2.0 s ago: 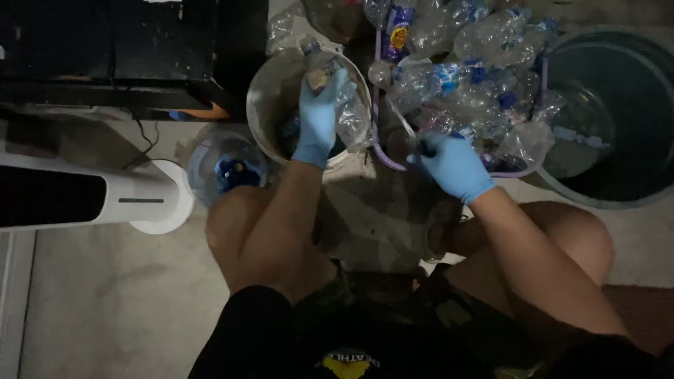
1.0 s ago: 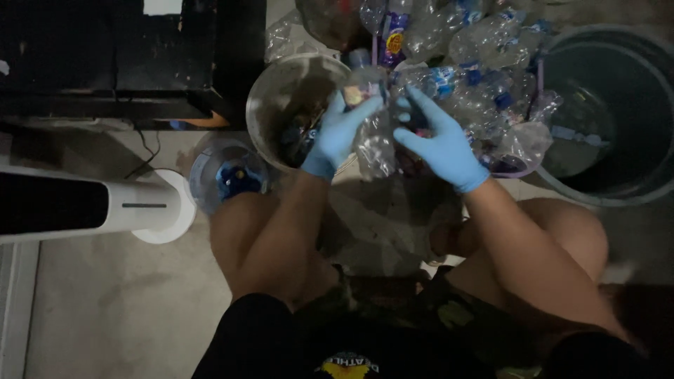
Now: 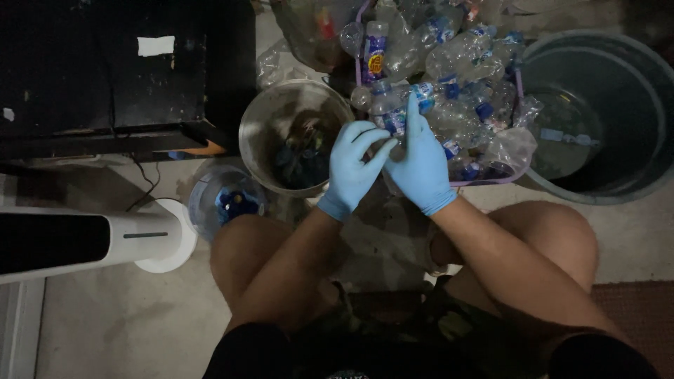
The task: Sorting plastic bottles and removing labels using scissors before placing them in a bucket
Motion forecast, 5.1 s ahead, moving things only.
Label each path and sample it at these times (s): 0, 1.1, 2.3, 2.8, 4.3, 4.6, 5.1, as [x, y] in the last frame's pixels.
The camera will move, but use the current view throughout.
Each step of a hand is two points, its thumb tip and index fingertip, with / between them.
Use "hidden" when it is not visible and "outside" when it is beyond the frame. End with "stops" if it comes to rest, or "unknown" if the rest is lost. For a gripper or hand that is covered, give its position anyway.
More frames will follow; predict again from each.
clear crumpled plastic bottle: [393, 132] [390, 144] [393, 142] [389, 135] [387, 125] [362, 127] [360, 145]
purple and yellow bottle label: [392, 122] [385, 127] [362, 129] [364, 132] [306, 138] [301, 156] [302, 154]
left hand: [395, 140]/[389, 132] [359, 126]/[361, 127] [374, 127]/[369, 111] [378, 130]/[368, 111] [314, 130]/[311, 122] [293, 160]/[304, 155] [326, 107]/[342, 103]
right hand: [386, 153]/[412, 93] [382, 153]/[404, 95] [397, 138]/[399, 98] [376, 158]/[402, 102] [373, 146]/[407, 88] [352, 147]/[376, 90] [347, 167]/[348, 134]

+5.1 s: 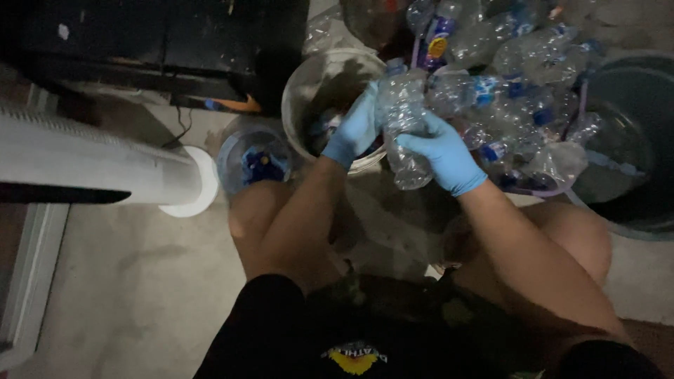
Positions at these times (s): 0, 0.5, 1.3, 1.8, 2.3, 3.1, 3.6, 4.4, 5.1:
clear crumpled plastic bottle: [405, 124] [423, 115] [409, 110] [408, 109] [419, 115] [412, 114] [443, 84] [632, 154] [570, 161]
left hand: [378, 78]/[394, 78] [439, 67]/[441, 63] [435, 76]/[424, 63] [426, 72]/[408, 62] [448, 58]/[454, 58] [423, 86]/[416, 87] [422, 44]/[418, 37] [387, 99]/[378, 86] [429, 89]/[404, 81]
right hand: [390, 143]/[399, 110] [456, 138]/[404, 130] [392, 142]/[398, 129] [398, 139]/[415, 125] [409, 144]/[407, 138] [408, 142]/[424, 140] [446, 114]/[455, 100] [633, 174]/[642, 166] [590, 186]/[585, 187]

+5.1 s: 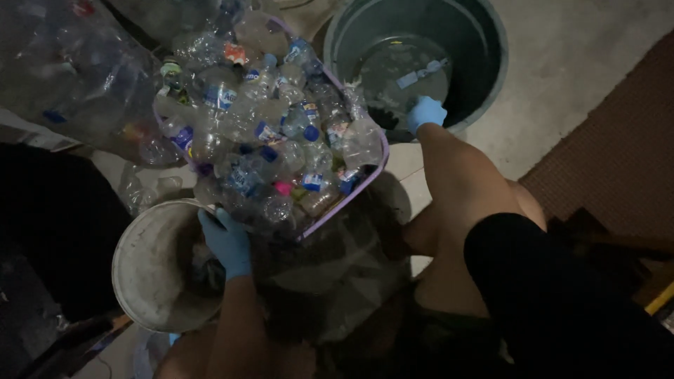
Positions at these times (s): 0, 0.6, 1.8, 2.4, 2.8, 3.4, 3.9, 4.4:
clear crumpled plastic bottle: [394, 103] [393, 110] [380, 145] hidden hidden hidden hidden hidden
clear Aqua water bottle: [240, 181] [240, 181] [240, 181] [214, 194] [175, 251] [162, 264] [155, 274] [194, 255]
blue bottle cap: [269, 154] [269, 154] hidden [234, 167] [176, 231] [93, 256] [76, 277] [140, 236]
blue Aqua bottle label: [245, 177] [245, 177] [245, 177] [213, 194] [194, 218] [162, 260] [147, 271] [191, 249]
left hand: [216, 203]/[201, 205] [232, 208]/[212, 206] [218, 228]/[200, 218] [210, 268]/[189, 242] [212, 253]/[159, 227] [144, 251]/[142, 244] [130, 257]/[122, 254] [174, 254]/[160, 230]
right hand: [418, 112]/[417, 115] [411, 103]/[406, 101] [261, 158]/[259, 152] [233, 183]/[236, 169] [179, 250]/[144, 212] [194, 321]/[184, 262] [188, 324]/[187, 281] [197, 280]/[180, 221]

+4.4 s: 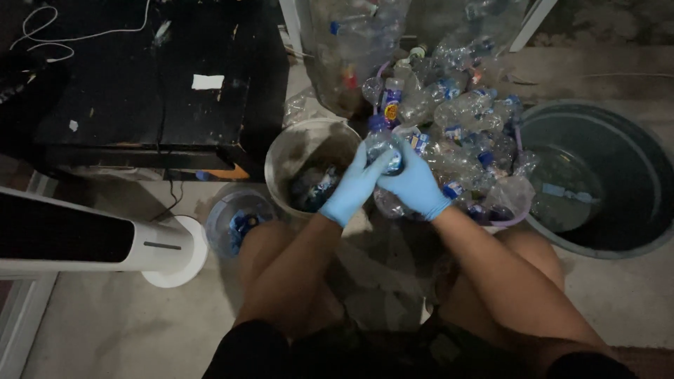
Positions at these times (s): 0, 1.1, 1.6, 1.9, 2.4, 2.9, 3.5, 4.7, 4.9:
clear Aqua water bottle: [388, 163] [411, 178] [403, 170] [403, 163] [380, 165] [369, 169] [392, 186] [391, 148] [390, 147]
blue bottle cap: [377, 124] [373, 152] [369, 148] [316, 129] hidden hidden hidden hidden hidden
blue Aqua bottle label: [390, 158] [405, 173] [401, 170] [399, 166] [374, 164] [362, 166] [389, 175] [392, 139] [388, 140]
left hand: [403, 148]/[383, 132] [376, 160]/[385, 127] [380, 152]/[372, 145] [324, 135]/[320, 118] [239, 206]/[234, 200] [236, 215]/[233, 207] [394, 164]/[386, 149] [385, 109]/[387, 110] [377, 100]/[381, 97]
right hand: [373, 179]/[391, 138] [386, 201]/[397, 168] [387, 183]/[406, 155] [386, 180]/[405, 152] [360, 182]/[373, 161] [349, 185]/[359, 157] [366, 195]/[367, 168] [392, 191]/[413, 162] [389, 183]/[404, 158]

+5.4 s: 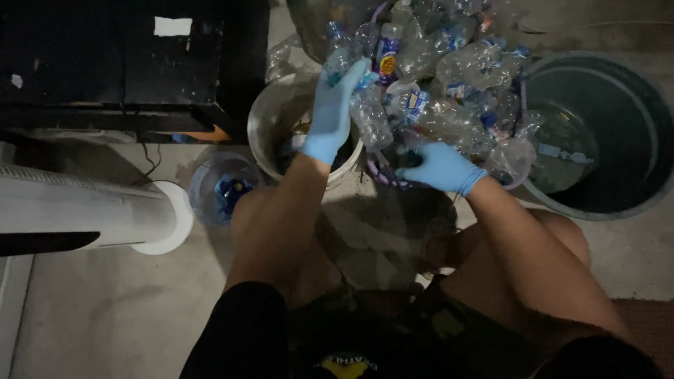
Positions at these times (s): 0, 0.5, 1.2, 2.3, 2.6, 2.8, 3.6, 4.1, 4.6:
scissors with dark handles: [385, 168] [385, 173] [426, 132] [412, 149] [414, 145] [414, 146] [404, 145] [416, 136] [385, 168]
clear Aqua water bottle: [360, 89] [370, 103] [366, 98] [365, 97] [364, 96] [362, 98] [365, 102] [347, 85] [345, 89]
blue Aqua bottle label: [360, 78] [367, 85] [369, 85] [362, 79] [362, 81] [366, 88] [366, 88] [348, 71] [345, 75]
left hand: [366, 61]/[366, 52] [364, 69]/[374, 60] [377, 59]/[373, 54] [359, 62]/[348, 42] [365, 68]/[352, 51] [374, 80]/[362, 64] [357, 66]/[364, 63] [342, 56]/[343, 41] [339, 60]/[336, 50]
right hand: [396, 173]/[406, 141] [388, 182]/[384, 163] [420, 156]/[416, 129] [420, 156]/[401, 151] [426, 156]/[404, 147] [424, 156]/[404, 149] [403, 162]/[393, 149] [408, 151]/[403, 130] [384, 178]/[394, 171]

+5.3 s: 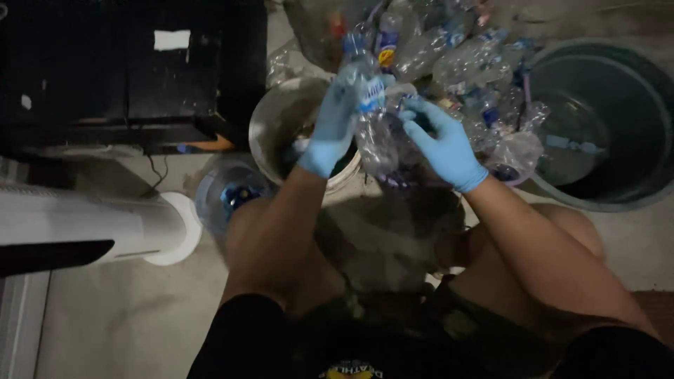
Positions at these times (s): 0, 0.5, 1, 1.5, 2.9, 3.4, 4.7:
clear Aqua water bottle: [371, 107] [411, 105] [411, 107] [411, 110] [415, 120] [429, 113] [365, 123]
blue Aqua bottle label: [370, 93] [411, 98] [408, 96] [401, 98] [394, 103] [382, 105] hidden
left hand: [358, 85]/[369, 65] [412, 119]/[384, 87] [402, 106]/[389, 103] [391, 95]/[379, 87] [405, 110]/[400, 90] [393, 112]/[392, 93] [328, 91]/[343, 90]
right hand: [408, 125]/[405, 103] [396, 141]/[411, 108] [398, 138]/[440, 78] [409, 133]/[436, 76] [403, 139]/[409, 125] [408, 121]/[435, 81] [350, 140]/[353, 128]

